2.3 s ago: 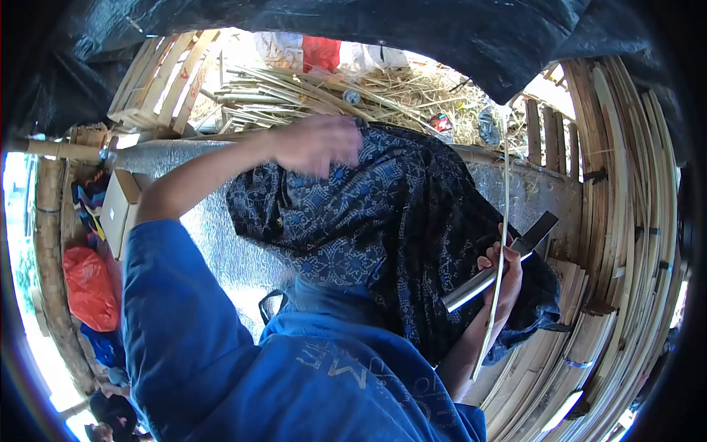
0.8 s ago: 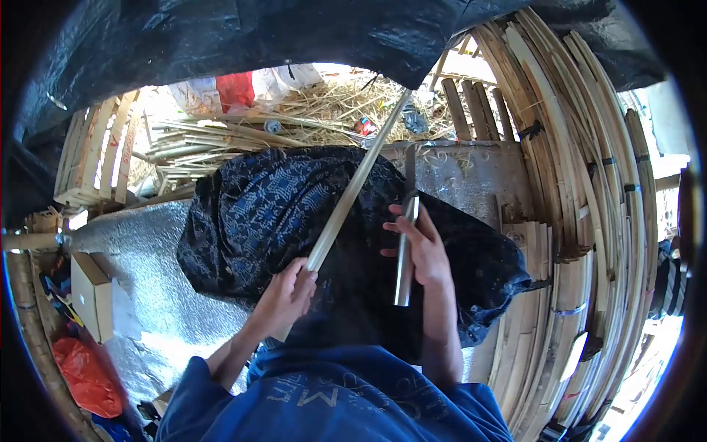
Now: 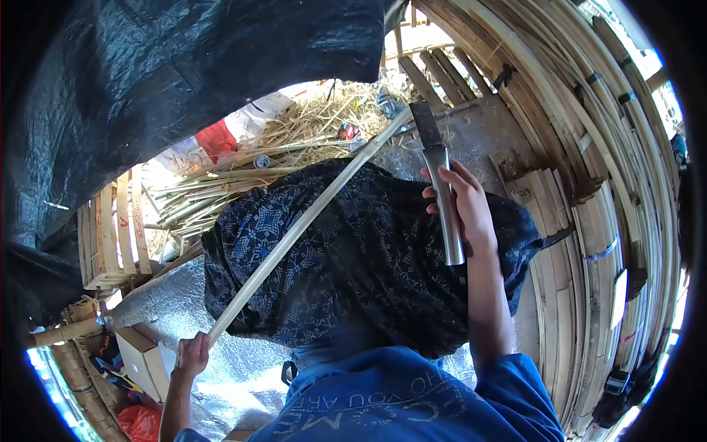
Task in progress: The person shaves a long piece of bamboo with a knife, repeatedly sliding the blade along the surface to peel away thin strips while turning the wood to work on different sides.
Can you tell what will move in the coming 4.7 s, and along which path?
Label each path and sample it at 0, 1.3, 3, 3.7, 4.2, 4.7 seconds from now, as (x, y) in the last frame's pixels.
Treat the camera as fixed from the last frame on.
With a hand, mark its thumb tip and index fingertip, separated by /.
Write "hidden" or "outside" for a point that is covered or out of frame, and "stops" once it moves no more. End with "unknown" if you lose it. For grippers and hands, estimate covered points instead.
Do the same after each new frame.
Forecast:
long pale bamboo strip: (313, 212) (322, 237) (409, 261) (400, 263) stops
metal-handled knife: (439, 177) (445, 196) (442, 293) (447, 288) (525, 287) (422, 293)
left hand: (207, 337)/(204, 344) (295, 257)/(286, 250) (333, 256)/(323, 273) (327, 255)/(318, 277) stops
right hand: (442, 165)/(433, 161) (456, 183)/(442, 172) (446, 309)/(448, 305) (461, 300)/(455, 300) (514, 294)/(504, 290) (417, 304)/(418, 305)

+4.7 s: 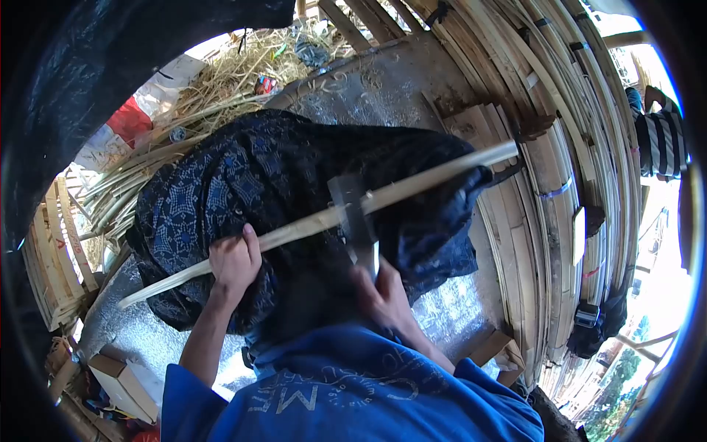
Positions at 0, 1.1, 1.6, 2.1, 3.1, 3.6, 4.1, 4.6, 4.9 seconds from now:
long pale bamboo strip: (329, 218) (323, 215) (322, 220) (314, 221) (309, 216) (309, 216) (308, 217) (335, 209) (353, 210)
metal-handled knife: (365, 250) (433, 221) (412, 231) (367, 243) (356, 235) (453, 222) (347, 241) (396, 231) (421, 240)
left hand: (248, 222)/(245, 249) (247, 223)/(246, 249) (247, 227)/(246, 253) (247, 226)/(246, 251) (245, 217)/(245, 244) (246, 227)/(246, 252) (245, 221)/(244, 246) (281, 207)/(278, 237) (281, 217)/(273, 236)
right hand: (361, 264)/(362, 264) (415, 240)/(405, 242) (398, 240)/(393, 246) (352, 260)/(355, 257) (345, 251)/(347, 258) (431, 230)/(415, 239) (338, 258)/(343, 267) (380, 253)/(384, 262) (410, 253)/(411, 260)

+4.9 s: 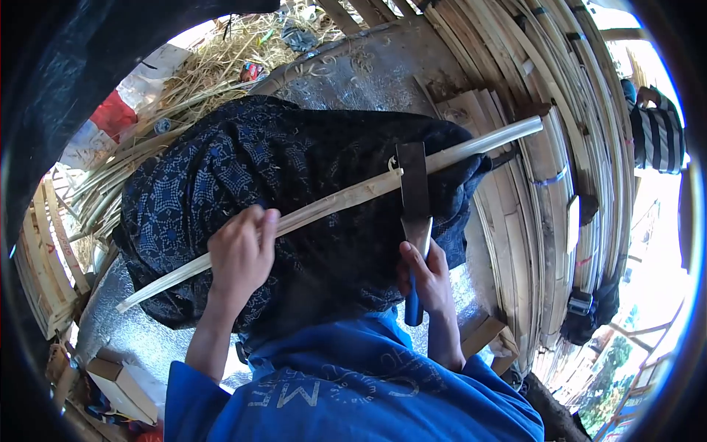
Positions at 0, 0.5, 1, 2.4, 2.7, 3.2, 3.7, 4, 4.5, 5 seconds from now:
long pale bamboo strip: (345, 199) (340, 200) (339, 202) (328, 208) (326, 208) (321, 208) (321, 210) (319, 210) (317, 210) (336, 163)
metal-handled knife: (416, 229) (390, 234) (434, 225) (364, 241) (363, 243) (410, 230) (470, 215) (407, 232) (448, 211) (488, 210)
left hand: (269, 208)/(262, 228) (249, 215)/(249, 236) (247, 222)/(249, 243) (243, 219)/(245, 242) (245, 218)/(247, 244) (244, 219)/(248, 243) (246, 216)/(247, 242) (246, 224)/(248, 251) (243, 218)/(243, 238) (251, 196)/(246, 221)
right hand: (405, 243)/(407, 249) (377, 249)/(377, 250) (418, 237)/(413, 245) (353, 261)/(357, 265) (368, 258)/(368, 251) (390, 247)/(388, 247) (437, 226)/(433, 234) (384, 252)/(385, 258) (431, 224)/(426, 227) (484, 227)/(461, 210)

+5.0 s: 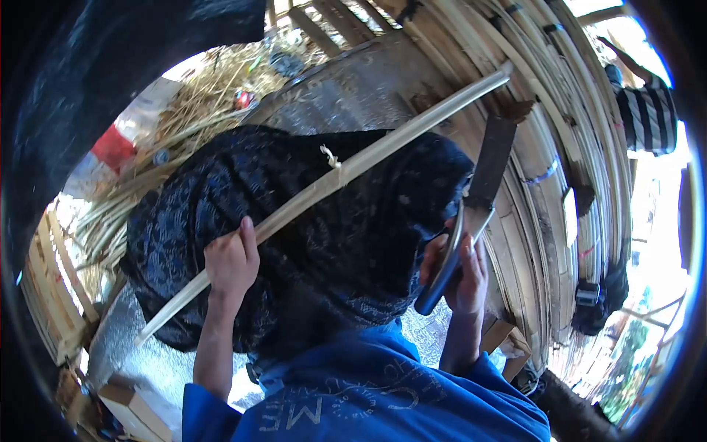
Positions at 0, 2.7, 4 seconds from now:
long pale bamboo strip: (327, 185) (336, 231) (331, 235)
metal-handled knife: (474, 214) (377, 254) (512, 265)
left hand: (249, 221)/(246, 246) (241, 240)/(242, 262) (244, 246)/(243, 265)
right hand: (472, 232)/(449, 218) (365, 289)/(375, 264) (422, 280)/(432, 267)

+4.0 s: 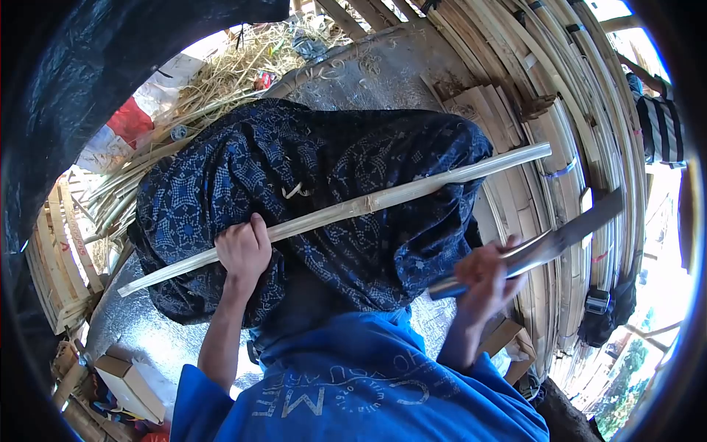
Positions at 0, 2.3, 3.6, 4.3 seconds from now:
long pale bamboo strip: (347, 210) (336, 210) stops
metal-handled knife: (530, 252) (371, 236) (377, 236) (365, 239)
right hand: (438, 261)/(449, 249) (392, 268)/(393, 249) (389, 264)/(395, 250) (381, 265)/(391, 249)

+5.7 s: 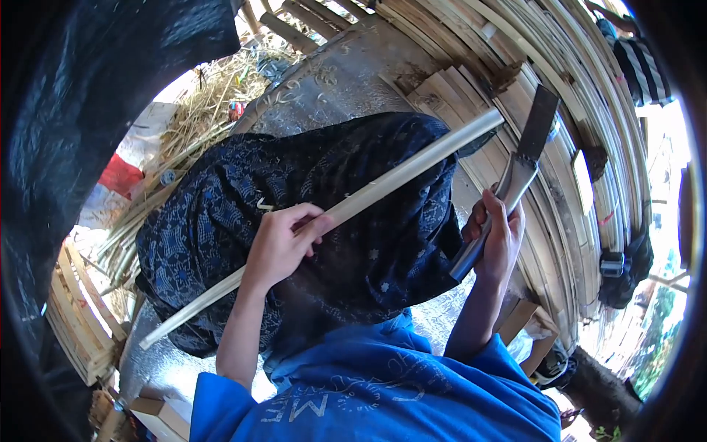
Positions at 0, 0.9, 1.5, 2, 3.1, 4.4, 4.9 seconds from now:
long pale bamboo strip: (337, 214) (338, 203) (333, 197) (343, 201) (328, 208) (318, 215) (312, 217)
metal-handled knife: (516, 180) (428, 183) (400, 211) (443, 214) (455, 192) (515, 233) (342, 245)
left hand: (330, 220)/(325, 224) (282, 219)/(278, 209) (250, 229)/(248, 251) (258, 214)/(256, 232) (234, 235)/(236, 256) (234, 233)/(237, 258) (230, 231)/(234, 257)
right hand: (490, 190)/(489, 193) (431, 196)/(415, 203) (403, 229)/(392, 230) (455, 223)/(439, 213) (465, 200)/(441, 199) (493, 228)/(464, 224) (439, 247)/(430, 224)

